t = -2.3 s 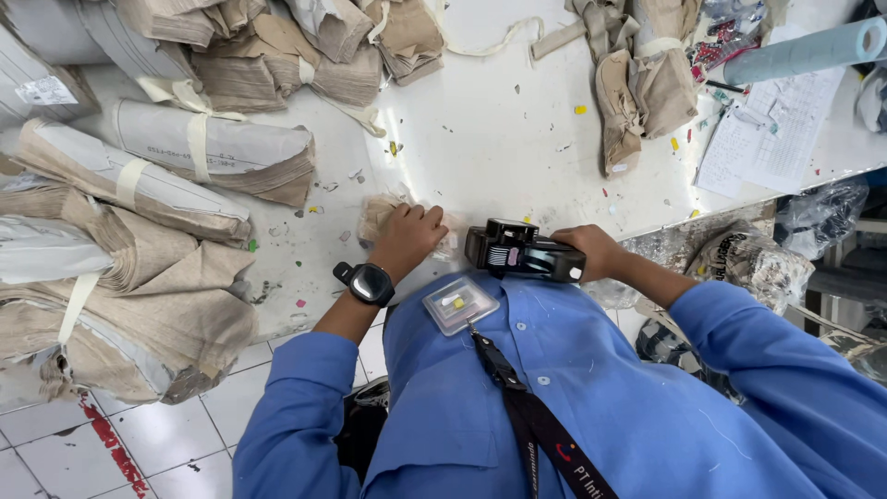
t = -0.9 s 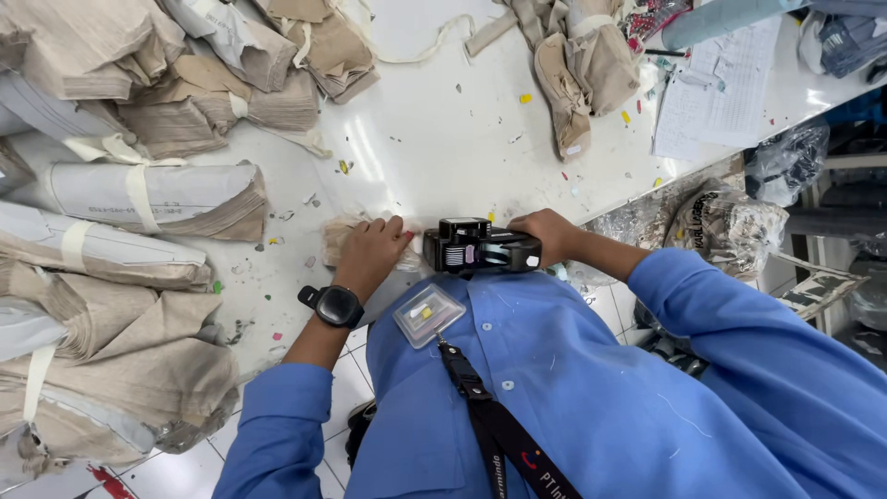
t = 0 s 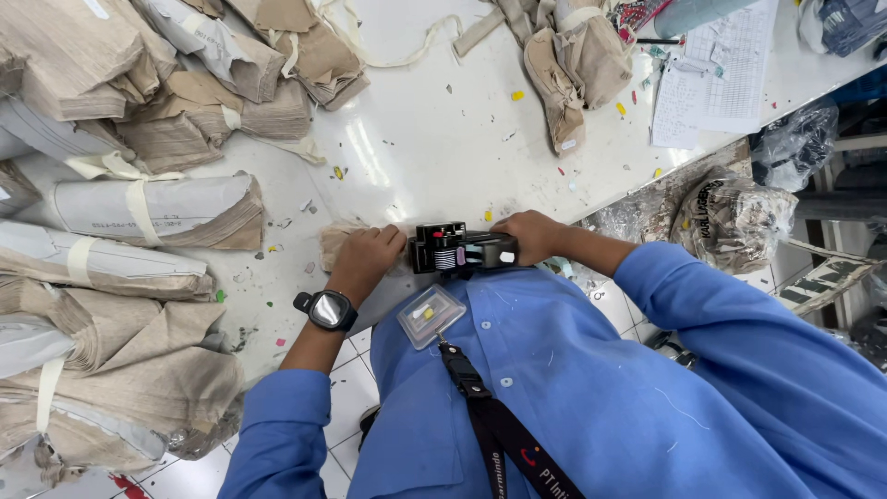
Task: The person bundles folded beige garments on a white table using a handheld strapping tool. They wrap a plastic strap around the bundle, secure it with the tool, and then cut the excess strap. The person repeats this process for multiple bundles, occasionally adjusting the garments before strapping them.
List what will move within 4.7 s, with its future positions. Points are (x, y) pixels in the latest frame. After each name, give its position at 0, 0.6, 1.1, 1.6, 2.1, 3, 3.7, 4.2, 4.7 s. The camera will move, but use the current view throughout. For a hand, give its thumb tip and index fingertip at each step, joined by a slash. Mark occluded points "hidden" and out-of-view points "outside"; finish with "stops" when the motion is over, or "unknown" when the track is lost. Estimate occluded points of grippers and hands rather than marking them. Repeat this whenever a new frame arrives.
black handheld labeling gun: (460, 248) (482, 245) (462, 251) (481, 247) (486, 191) (487, 193) (479, 189) (476, 249) (467, 246)
left hand: (397, 242)/(395, 243) (396, 241)/(390, 249) (395, 244)/(391, 245) (392, 242)/(388, 249) (421, 278)/(390, 264) (358, 215)/(338, 205) (396, 239)/(391, 247) (391, 232)/(386, 242) (392, 234)/(383, 241)
right hand: (512, 262)/(497, 245) (521, 263)/(508, 241) (504, 267)/(494, 245) (523, 269)/(515, 246) (507, 228)/(524, 216) (418, 292)/(387, 265) (499, 233)/(523, 221) (516, 275)/(506, 247) (502, 277)/(488, 245)

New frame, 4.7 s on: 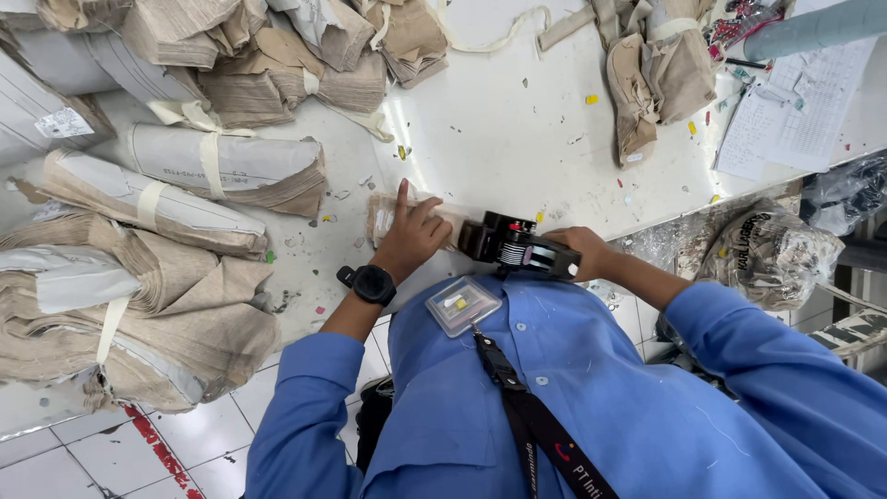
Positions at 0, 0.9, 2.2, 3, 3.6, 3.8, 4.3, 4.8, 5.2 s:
right hand: (547, 283)/(535, 248) (560, 287)/(549, 254) (558, 289)/(560, 263) (547, 287)/(538, 256) (540, 283)/(537, 259) (558, 283)/(553, 255) (545, 286)/(540, 259) (554, 289)/(551, 261) (541, 287)/(538, 262)

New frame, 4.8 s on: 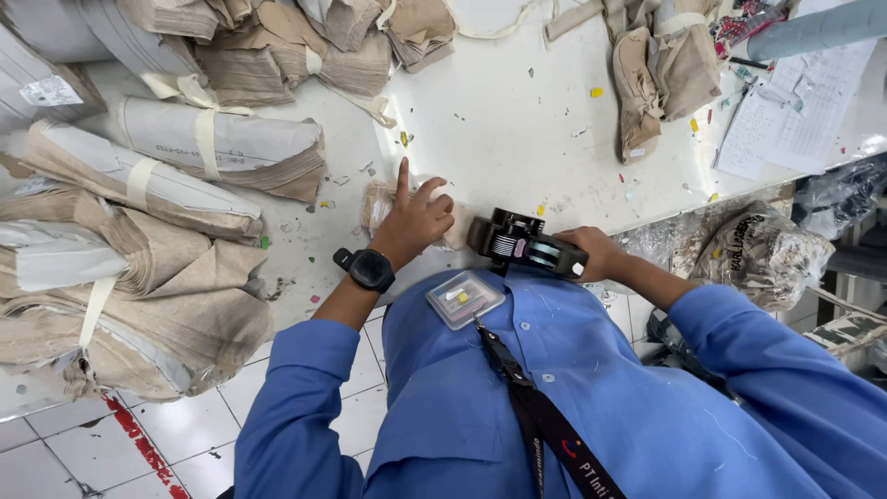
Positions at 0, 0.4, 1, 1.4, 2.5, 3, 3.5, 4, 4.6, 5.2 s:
black handheld labeling gun: (524, 245) (513, 242) (520, 243) (508, 240) (515, 242) (536, 250) (514, 243) (527, 249) (541, 253) (510, 244)
right hand: (556, 281)/(554, 253) (543, 279)/(541, 254) (548, 280)/(544, 253) (538, 276)/(543, 253) (545, 280)/(545, 254) (569, 283)/(575, 262) (545, 280)/(545, 254) (562, 285)/(560, 259) (571, 284)/(578, 264) (544, 282)/(547, 256)

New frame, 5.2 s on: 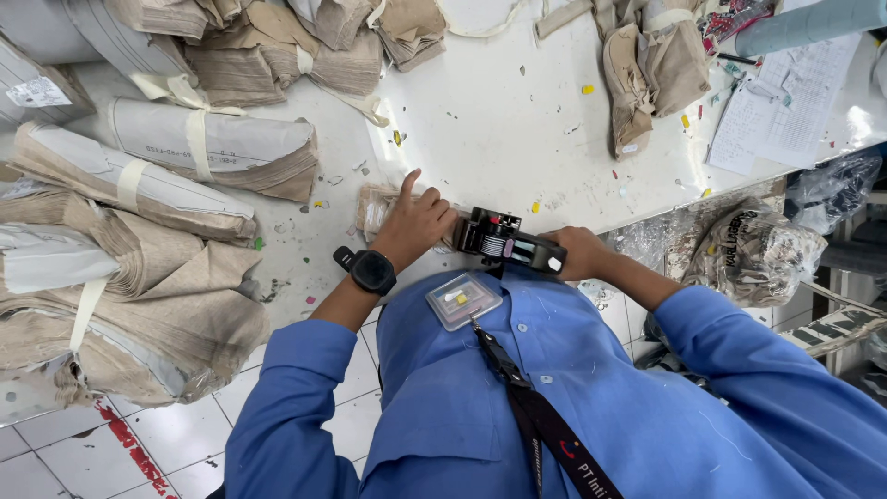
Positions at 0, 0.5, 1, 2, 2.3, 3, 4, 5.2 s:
black handheld labeling gun: (507, 241) (528, 249) (538, 252) (527, 249) (513, 247) (558, 238) (766, 292) (772, 286)
small stack of beige fabric pieces: (409, 218) (413, 217) (415, 220) (413, 220) (412, 221) (413, 222) (532, 263) (532, 263)
left hand: (447, 212)/(440, 219) (441, 215)/(439, 221) (443, 214)/(439, 224) (442, 217)/(443, 225) (443, 223)/(443, 227) (471, 228)/(472, 195) (740, 336)/(741, 253) (743, 324)/(754, 263)
right hand: (541, 278)/(544, 253) (564, 279)/(565, 257) (571, 283)/(580, 263) (555, 290)/(553, 258) (543, 285)/(538, 255) (587, 284)/(594, 271) (885, 298)/(809, 265) outside/(800, 270)

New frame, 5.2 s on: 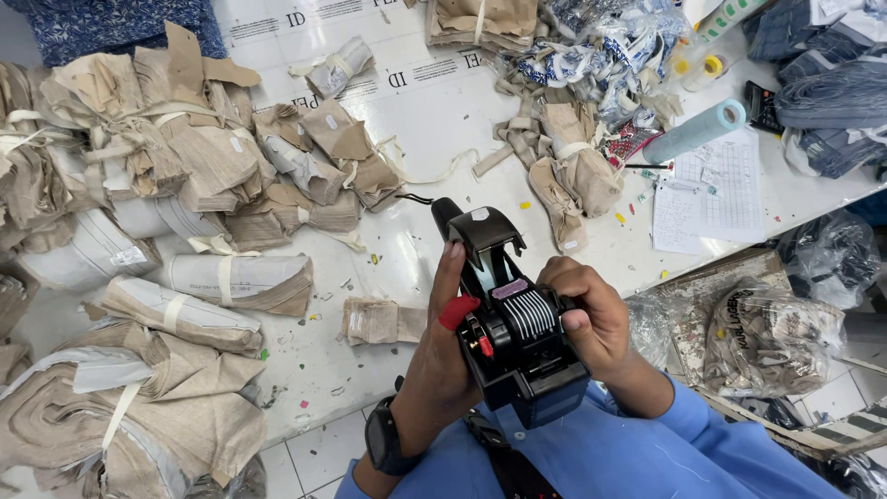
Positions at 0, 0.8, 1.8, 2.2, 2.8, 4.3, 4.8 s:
black handheld labeling gun: (513, 316) (522, 321) (521, 318) (517, 319) (521, 327) (497, 256) (497, 256)
left hand: (511, 347)/(479, 299) (521, 358)/(488, 309) (507, 344)/(485, 310) (508, 355)/(478, 296) (525, 368)/(490, 288) (432, 367)/(420, 363) (386, 341)/(373, 328)
right hand: (575, 317)/(550, 307) (588, 308)/(570, 333) (573, 297)/(578, 334) (568, 322)/(542, 308) (574, 336)/(562, 273) (423, 312)/(432, 327) (395, 340)/(385, 323)

